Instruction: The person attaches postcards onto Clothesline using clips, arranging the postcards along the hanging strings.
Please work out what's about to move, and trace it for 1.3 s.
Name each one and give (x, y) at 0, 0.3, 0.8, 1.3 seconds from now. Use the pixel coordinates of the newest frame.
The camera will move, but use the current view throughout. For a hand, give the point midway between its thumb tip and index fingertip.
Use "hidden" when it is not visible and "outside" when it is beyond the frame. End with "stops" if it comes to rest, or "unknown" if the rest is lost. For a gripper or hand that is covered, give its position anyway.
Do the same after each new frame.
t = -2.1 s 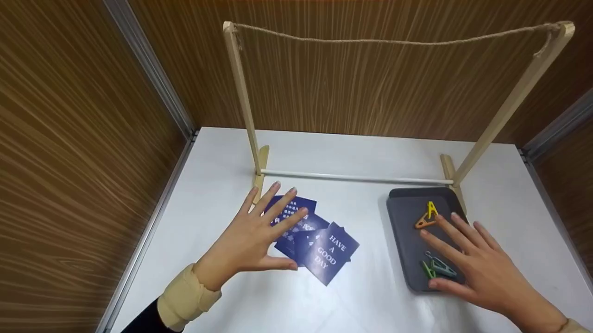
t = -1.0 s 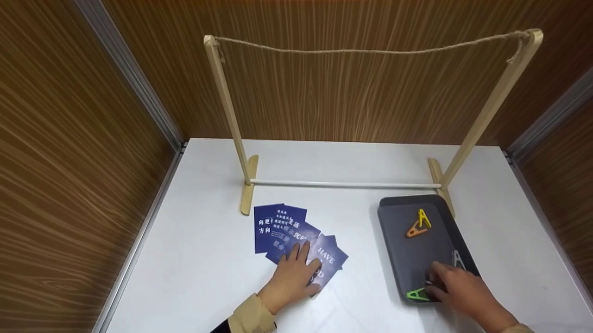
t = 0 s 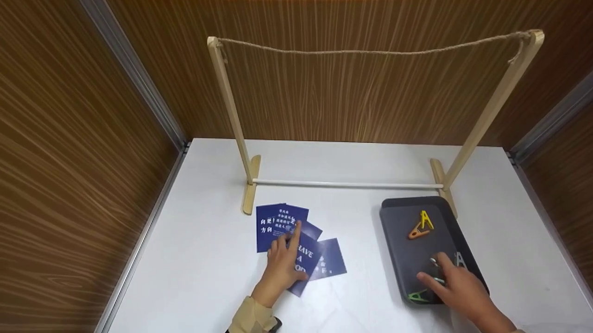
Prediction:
blue HAVE A GOOD DAY postcard: (301, 263) (299, 262) (309, 260) (285, 183)
teal clip with hook: (437, 272) (435, 270) (419, 261) (395, 219)
left hand: (309, 247) (304, 246) (306, 232) (284, 173)
right hand: (428, 267) (426, 263) (411, 253) (388, 217)

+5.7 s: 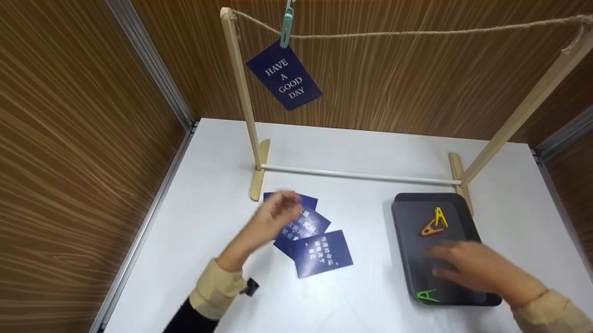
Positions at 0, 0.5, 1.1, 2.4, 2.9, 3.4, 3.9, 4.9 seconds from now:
blue postcard with three-line Chinese quote: (322, 253) (322, 253) (326, 253) (318, 215) (320, 201) (328, 176) (334, 131) (322, 91)
green clip: (426, 296) (423, 296) (421, 295) (424, 268) (421, 264) (428, 182) (414, 68) (353, 20)
left hand: (306, 202) (319, 250) (317, 254) (317, 219) (319, 201) (327, 174) (334, 131) (323, 97)
right hand: (432, 260) (426, 288) (425, 291) (427, 266) (425, 255) (426, 179) (415, 58) (363, 2)

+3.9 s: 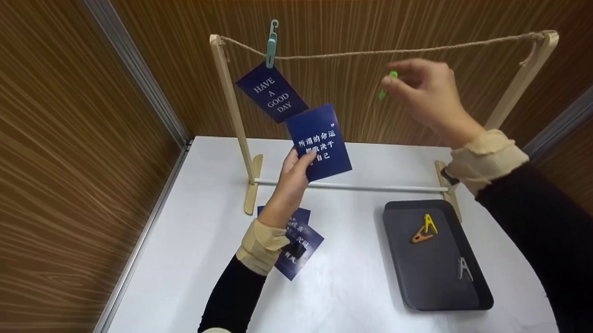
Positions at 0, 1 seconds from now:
blue postcard with three-line Chinese quote: (319, 143) (306, 107)
green clip: (387, 84) (329, 43)
left hand: (320, 144) (308, 112)
right hand: (389, 75) (339, 27)

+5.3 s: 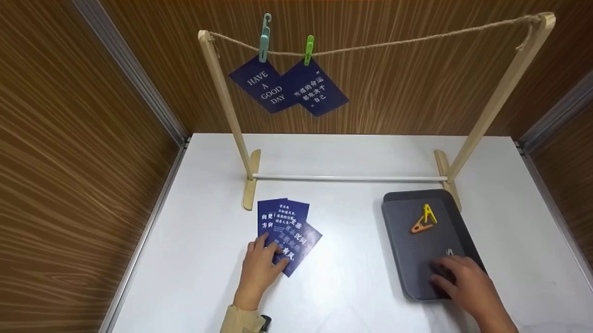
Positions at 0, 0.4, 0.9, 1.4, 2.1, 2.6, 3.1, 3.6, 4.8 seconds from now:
blue postcard with large white and faded Chinese text: (294, 245) (288, 241) (285, 242) (285, 241) (300, 230) (300, 223) (302, 226) (313, 204) (347, 107)
gray clip: (450, 255) (449, 256) (440, 268) (445, 266) (435, 269) (446, 256) (445, 240) (446, 211) (393, 39)
left hand: (289, 254) (285, 247) (281, 240) (280, 240) (296, 233) (295, 226) (293, 228) (306, 207) (341, 116)
right hand: (438, 268) (445, 269) (443, 266) (452, 260) (443, 268) (458, 250) (457, 233) (461, 202) (396, 29)

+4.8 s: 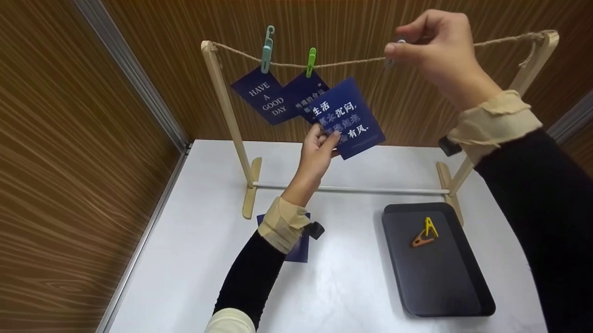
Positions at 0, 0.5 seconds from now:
gray clip: (394, 54) (368, 51)
right hand: (397, 43) (370, 38)

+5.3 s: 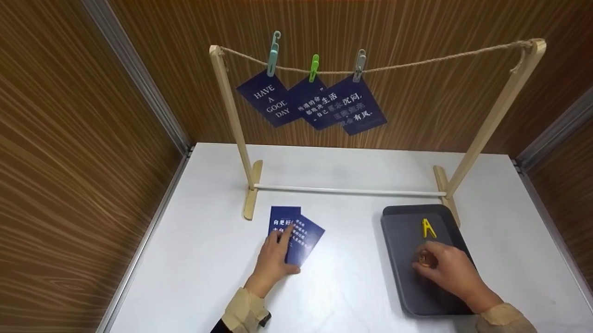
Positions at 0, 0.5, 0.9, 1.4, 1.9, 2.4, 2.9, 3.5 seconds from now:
blue postcard with four lines of small Chinese text: (301, 240) (296, 242) (298, 235) (315, 210) (339, 173) (363, 137) (388, 122) (386, 116)
orange clip: (425, 259) (422, 258) (429, 245) (420, 228) (418, 208) (436, 165) (442, 97) (420, 53)
left hand: (301, 245) (299, 242) (292, 229) (313, 213) (334, 182) (364, 150) (385, 135) (382, 129)
right hand: (420, 259) (419, 255) (423, 246) (416, 222) (421, 203) (438, 160) (450, 88) (426, 33)

